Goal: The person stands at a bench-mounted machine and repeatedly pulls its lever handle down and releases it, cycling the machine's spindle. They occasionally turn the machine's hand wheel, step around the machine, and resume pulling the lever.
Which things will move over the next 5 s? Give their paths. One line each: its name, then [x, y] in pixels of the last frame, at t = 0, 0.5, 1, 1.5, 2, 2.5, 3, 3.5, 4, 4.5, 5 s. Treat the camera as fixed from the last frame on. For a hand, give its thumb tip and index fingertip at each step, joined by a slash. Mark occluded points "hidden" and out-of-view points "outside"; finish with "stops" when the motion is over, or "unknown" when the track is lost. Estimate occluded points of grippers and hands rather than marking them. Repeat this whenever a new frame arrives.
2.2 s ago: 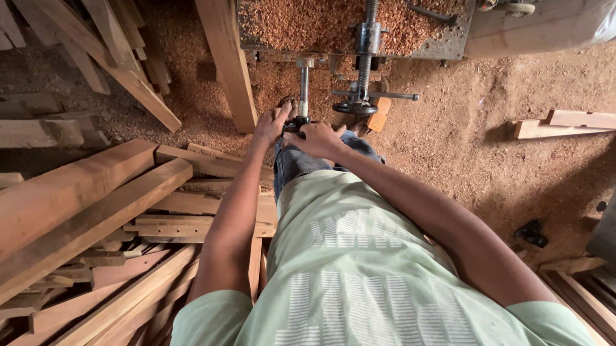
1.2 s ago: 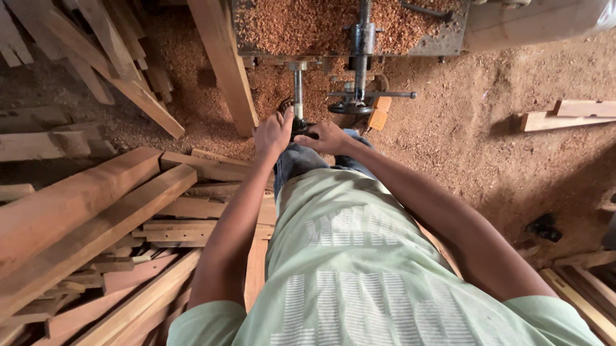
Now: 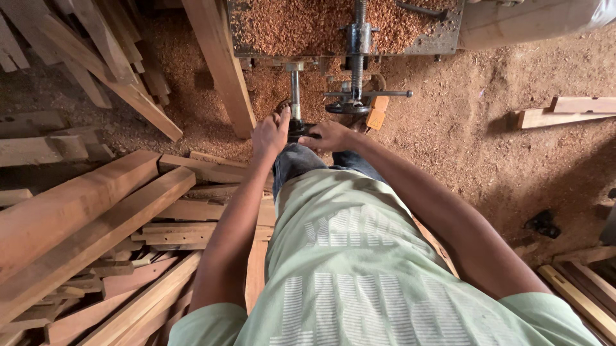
left hand: [290, 104]/[281, 127] [290, 102]/[287, 117] [291, 105]/[283, 127] [290, 106]/[286, 121] [285, 105]/[281, 125] [282, 104]/[280, 123] [286, 104]/[283, 122] [295, 105]/[291, 120] [297, 105]/[292, 124] [297, 105]/[292, 122] [290, 99]/[288, 121]
right hand: [295, 143]/[312, 148] [291, 145]/[311, 145] [296, 144]/[317, 144] [294, 144]/[315, 145] [290, 144]/[309, 143] [287, 144]/[308, 144] [290, 144]/[309, 143] [305, 142]/[321, 147] [308, 142]/[316, 138] [309, 141]/[320, 141] [299, 141]/[313, 144]

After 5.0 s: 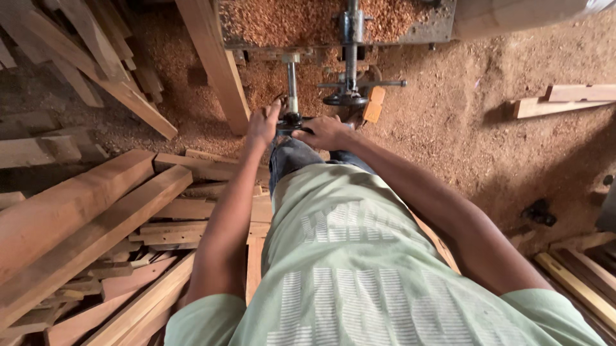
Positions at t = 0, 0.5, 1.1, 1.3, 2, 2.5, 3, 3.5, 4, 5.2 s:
left hand: [281, 92]/[280, 115] [272, 90]/[272, 117] [272, 91]/[272, 117] [271, 91]/[272, 117] [273, 91]/[271, 119] [288, 95]/[284, 112] [279, 99]/[271, 118] [283, 97]/[282, 102] [279, 100]/[273, 116] [278, 103]/[269, 114]
right hand: [291, 135]/[306, 138] [281, 138]/[297, 137] [280, 137]/[300, 139] [279, 137]/[300, 139] [278, 136]/[295, 135] [285, 138]/[299, 135] [279, 136]/[303, 137] [287, 135]/[307, 138] [284, 139]/[306, 140] [283, 139]/[300, 139]

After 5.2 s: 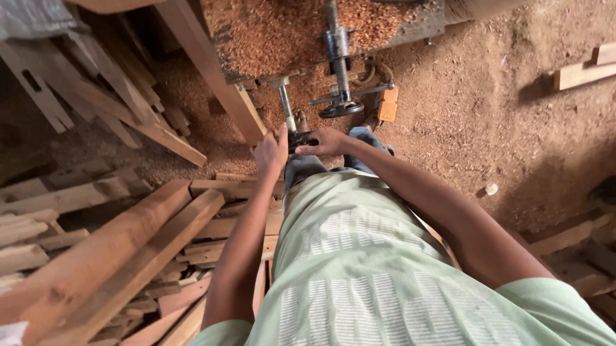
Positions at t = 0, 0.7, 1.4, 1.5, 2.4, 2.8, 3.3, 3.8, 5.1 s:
left hand: [285, 122]/[281, 132] [284, 122]/[281, 135] [278, 119]/[281, 132] [276, 119]/[281, 132] [272, 113]/[280, 132] stops
right hand: [294, 155]/[312, 152] [292, 154]/[306, 151] [283, 156]/[306, 152] [283, 156]/[305, 154] [282, 156]/[305, 155] [281, 154]/[305, 154] [281, 155]/[302, 151] [278, 153]/[294, 145] [281, 154]/[295, 141]

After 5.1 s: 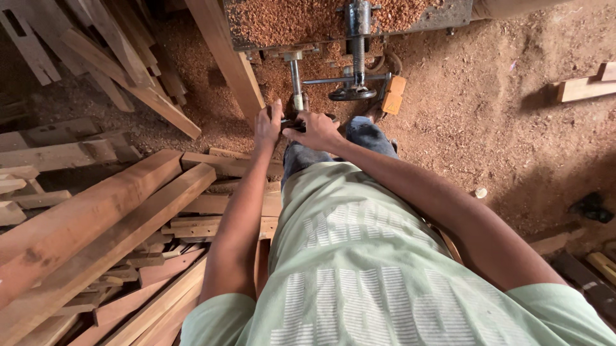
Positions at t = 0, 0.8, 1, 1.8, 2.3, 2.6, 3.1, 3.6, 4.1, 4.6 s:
left hand: [281, 91]/[285, 108] [294, 99]/[288, 116] [294, 99]/[288, 116] [295, 99]/[288, 118] [295, 99]/[289, 118] [288, 98]/[292, 100] [281, 94]/[285, 106] [283, 95]/[286, 106] [281, 94]/[285, 103] [292, 97]/[286, 114]
right hand: [283, 134]/[298, 122] [297, 134]/[310, 127] [298, 134]/[311, 127] [297, 135]/[308, 126] [297, 134]/[310, 126] [299, 132]/[304, 125] [279, 134]/[307, 91] [284, 134]/[307, 112] [282, 133]/[304, 114] [298, 133]/[311, 122]

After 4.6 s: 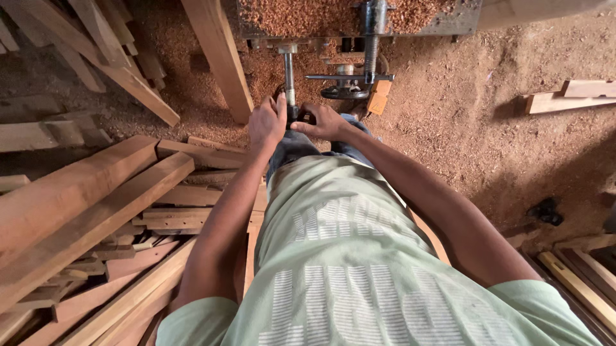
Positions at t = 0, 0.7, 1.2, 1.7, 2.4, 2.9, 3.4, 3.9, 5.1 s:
steel clamp screw with T-bar handle: [370, 77] [370, 77] [370, 77] [370, 77] [370, 77] [370, 77] [356, 72] [364, 73] [369, 74]
left hand: [284, 91]/[276, 107] [282, 92]/[274, 110] [282, 92]/[274, 108] [282, 91]/[274, 108] [282, 93]/[275, 108] [288, 95]/[277, 96] [324, 50]/[311, 47] [346, 40]/[337, 60] [377, 42]/[372, 63]
right hand: [288, 128]/[301, 118] [287, 128]/[301, 119] [286, 129]/[297, 115] [286, 129]/[296, 115] [285, 129]/[295, 115] [305, 113]/[317, 104] [346, 56]/[356, 73] [393, 66]/[391, 70] [418, 13]/[414, 49]

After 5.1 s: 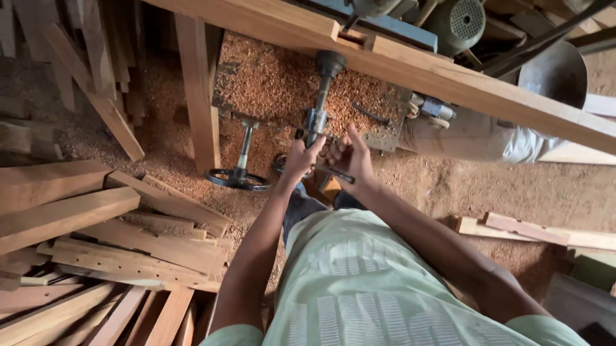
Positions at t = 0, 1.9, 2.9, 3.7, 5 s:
steel clamp screw with T-bar handle: [310, 159] [279, 164] [287, 161] [288, 160] [282, 161]
long mortised wooden beam: [414, 69] [433, 98] [432, 95] [435, 87] [408, 80]
left hand: [324, 138]/[319, 152] [302, 154]/[300, 148] [241, 142]/[248, 134] [290, 156]/[279, 161] [282, 161]/[275, 163]
right hand: [353, 125]/[347, 150] [615, 138]/[592, 137] [613, 132]/[582, 124] [575, 112]/[547, 98] [596, 119]/[599, 135]

